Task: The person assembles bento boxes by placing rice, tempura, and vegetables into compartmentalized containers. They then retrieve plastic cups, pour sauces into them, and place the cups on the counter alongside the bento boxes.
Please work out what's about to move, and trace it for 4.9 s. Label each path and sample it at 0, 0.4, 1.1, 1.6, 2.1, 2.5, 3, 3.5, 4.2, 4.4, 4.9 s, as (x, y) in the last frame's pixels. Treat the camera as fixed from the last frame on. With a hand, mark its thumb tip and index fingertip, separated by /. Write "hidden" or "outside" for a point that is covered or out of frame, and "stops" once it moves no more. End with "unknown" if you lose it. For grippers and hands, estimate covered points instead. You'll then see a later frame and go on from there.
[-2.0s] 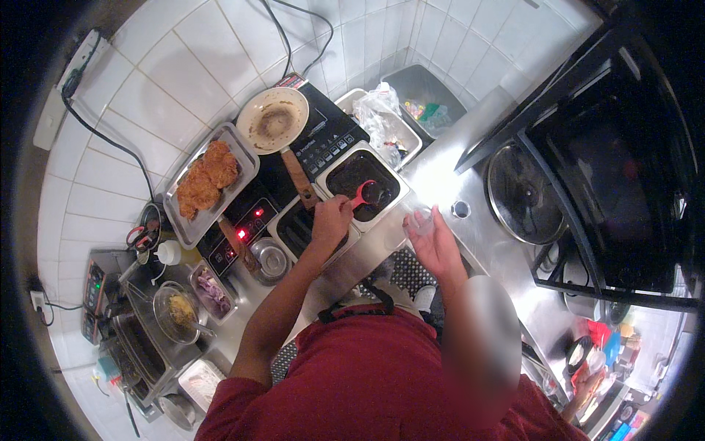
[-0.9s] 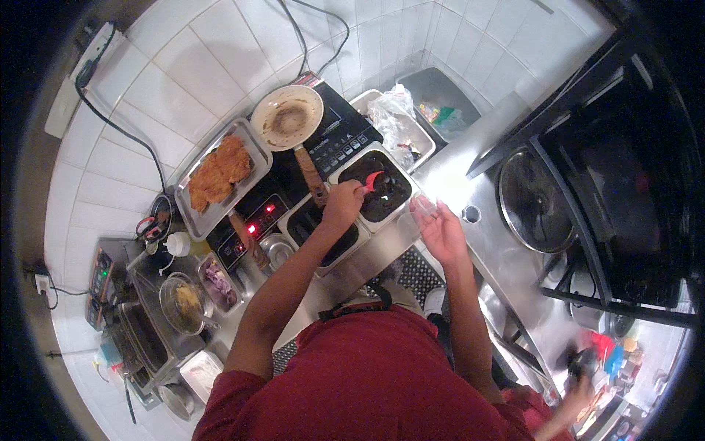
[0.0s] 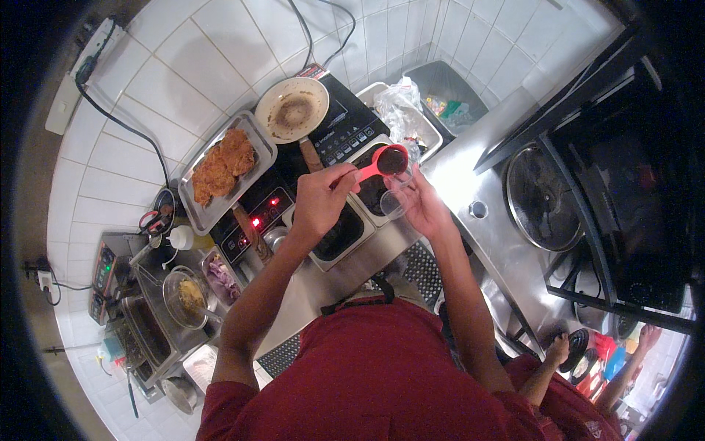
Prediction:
red plastic measuring scoop: (381, 165) (382, 163) (373, 150) (372, 191) (373, 200) (373, 200) hidden hidden hidden hidden hidden
small clear cup for dark sauce: (399, 176) (397, 168) (400, 171) (438, 203) (481, 245) (489, 263) (489, 253) (490, 238) (465, 211) (464, 202) hidden
left hand: (357, 173)/(357, 172) (359, 172)/(358, 168) (343, 165)/(349, 172) (382, 215)/(390, 185) (487, 247)/(481, 215) (496, 264)/(491, 258) (496, 250)/(493, 251) (498, 247)/(502, 245) (469, 204)/(472, 204) (469, 198)/(473, 194) (464, 215)/(474, 199)
right hand: (419, 163)/(397, 166) (416, 161)/(394, 161) (418, 161)/(391, 164) (459, 199)/(431, 195) (495, 239)/(474, 233) (505, 254)/(483, 253) (509, 236)/(502, 236) (503, 230)/(506, 228) (486, 326)/(476, 319) (477, 327)/(466, 322) (459, 345)/(451, 338)

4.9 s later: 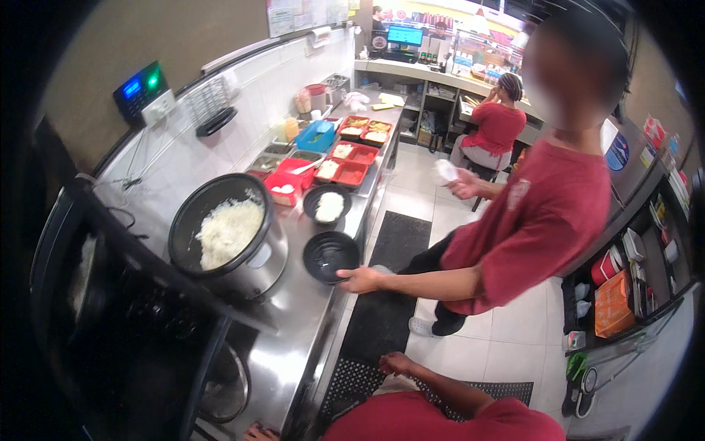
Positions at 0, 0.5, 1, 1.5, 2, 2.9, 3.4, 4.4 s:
stack of clear hinged cups: hidden hidden hidden hidden hidden (352, 115) (352, 117) (364, 105)
left hand: (267, 430)/(251, 425) (412, 339)/(417, 328) (532, 286)/(533, 277) (538, 213)/(539, 208) (465, 188)/(459, 186) (365, 128)/(358, 125) (351, 123)/(337, 120) (364, 106)/(354, 104)
right hand: (379, 356)/(378, 363) (434, 318)/(428, 327) (525, 279)/(519, 276) (535, 206)/(525, 201) (518, 186)/(513, 190) (464, 152)/(462, 158) (423, 109)/(423, 112) (363, 103)/(354, 104)

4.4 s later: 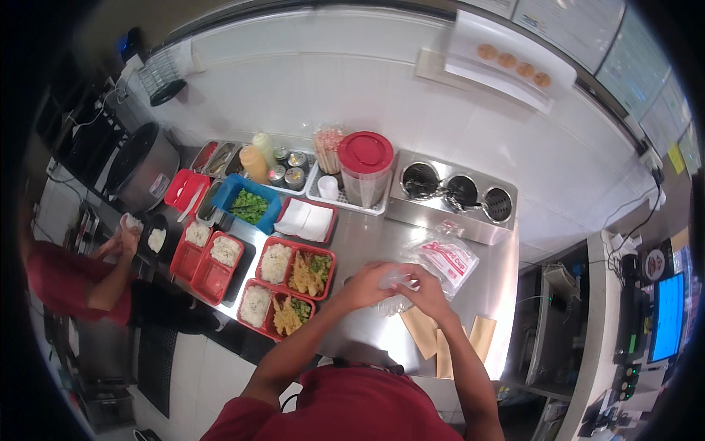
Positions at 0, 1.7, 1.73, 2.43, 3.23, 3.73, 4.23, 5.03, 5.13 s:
stack of clear hinged cups: (393, 291) (402, 262) stops
clear hinged cup for orange sauce: hidden (371, 335) (372, 334) (352, 321) stops
orange sauce squeeze bottle: (254, 164) (254, 164) (254, 164) (254, 164) (251, 165) (222, 206) (348, 342) (329, 334) (329, 333)
left hand: (396, 290)/(398, 266) (367, 342)/(365, 320) (367, 342)/(366, 320) (345, 324)/(350, 313) (262, 156)/(240, 151) (223, 199)/(205, 173) (358, 348)/(342, 322) (339, 333)/(341, 315) (338, 330)/(342, 315)
right hand: (394, 286)/(402, 265) (384, 326)/(389, 308) (384, 324)/(390, 306) (379, 323)/(394, 299) (459, 391)/(465, 386) (456, 335)/(454, 332) (459, 339)/(453, 337) stops

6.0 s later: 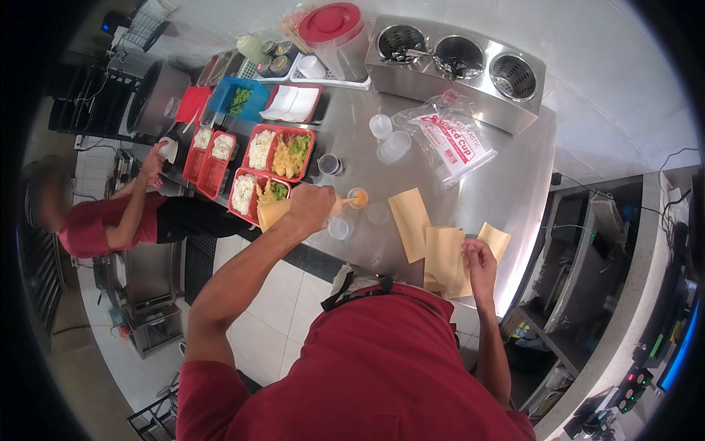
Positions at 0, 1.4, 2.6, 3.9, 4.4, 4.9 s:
orange sauce squeeze bottle: (295, 211) (295, 209) (283, 236) stops
left hand: (320, 215)/(322, 199) (315, 212)/(319, 197) (306, 236)/(298, 210) (301, 228)/(299, 210) stops

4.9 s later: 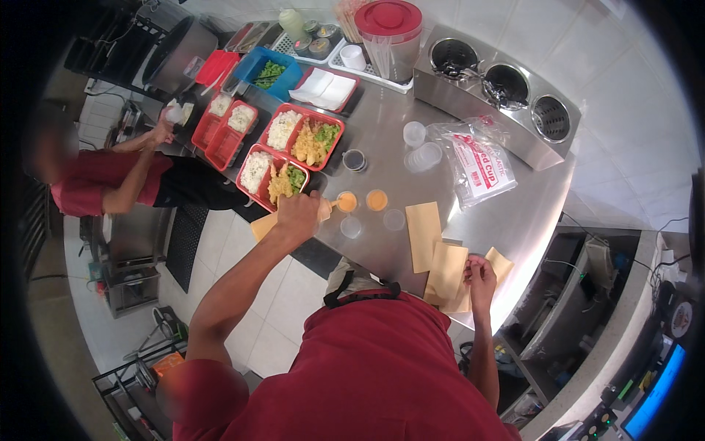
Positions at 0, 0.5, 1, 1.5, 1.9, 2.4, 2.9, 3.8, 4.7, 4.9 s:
clear hinged cup for orange sauce: (377, 200) (377, 200) (377, 200) (377, 200) (377, 200) (390, 207) (389, 208) (386, 201) (394, 194) (394, 194)
orange sauce squeeze bottle: (289, 219) (299, 225) (253, 28) (290, 42) (280, 36) stops
left hand: (309, 217)/(310, 201) (313, 224)/(301, 191) (259, 20)/(231, 6) (292, 43)/(276, 26) (308, 112)/(312, 95) (374, 213)/(388, 191) (379, 217)/(391, 198) (372, 213)/(385, 195) (368, 197)/(377, 180) (358, 203)/(373, 187)
right hand: (475, 261)/(469, 259) (478, 260)/(473, 258) (473, 295)/(473, 291) (440, 323)/(440, 318) (398, 240)/(416, 221) (397, 233)/(414, 210) (394, 231)/(412, 207) (382, 232)/(389, 204) (391, 218)/(398, 194) (392, 216)/(398, 194)

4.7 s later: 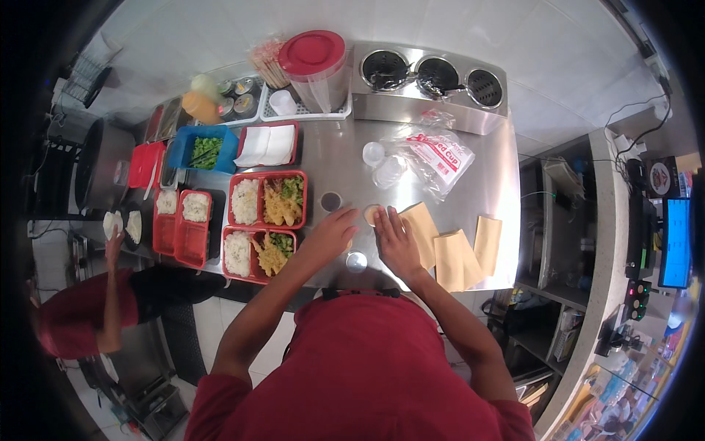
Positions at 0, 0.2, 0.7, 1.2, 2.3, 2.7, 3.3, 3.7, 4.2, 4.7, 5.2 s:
small clear cup for dark sauce: (331, 202) (331, 202) (331, 202) (331, 202) (331, 202) (331, 202) (331, 202) (334, 200) (341, 209) (347, 243) (344, 240)
small clear cup for dark sauce: hidden hidden hidden hidden hidden hidden hidden hidden hidden (333, 202) (349, 198)
left hand: (356, 229)/(357, 210) (349, 238)/(356, 218) (363, 234)/(374, 213) (334, 254)/(343, 228) (348, 254)/(349, 229) (349, 260)/(351, 235) (348, 253)/(346, 226) (336, 213)/(335, 188) (337, 225)/(340, 200) (344, 252)/(346, 225) (347, 209)/(352, 185)
right hand: (382, 237)/(379, 213) (381, 235)/(378, 213) (384, 234)/(381, 212) (372, 250)/(373, 222) (362, 266)/(355, 245) (361, 264)/(354, 245) (358, 263)/(355, 244) (360, 262)/(358, 241) (388, 258)/(390, 240) (401, 258)/(402, 242) (416, 255)/(416, 240)

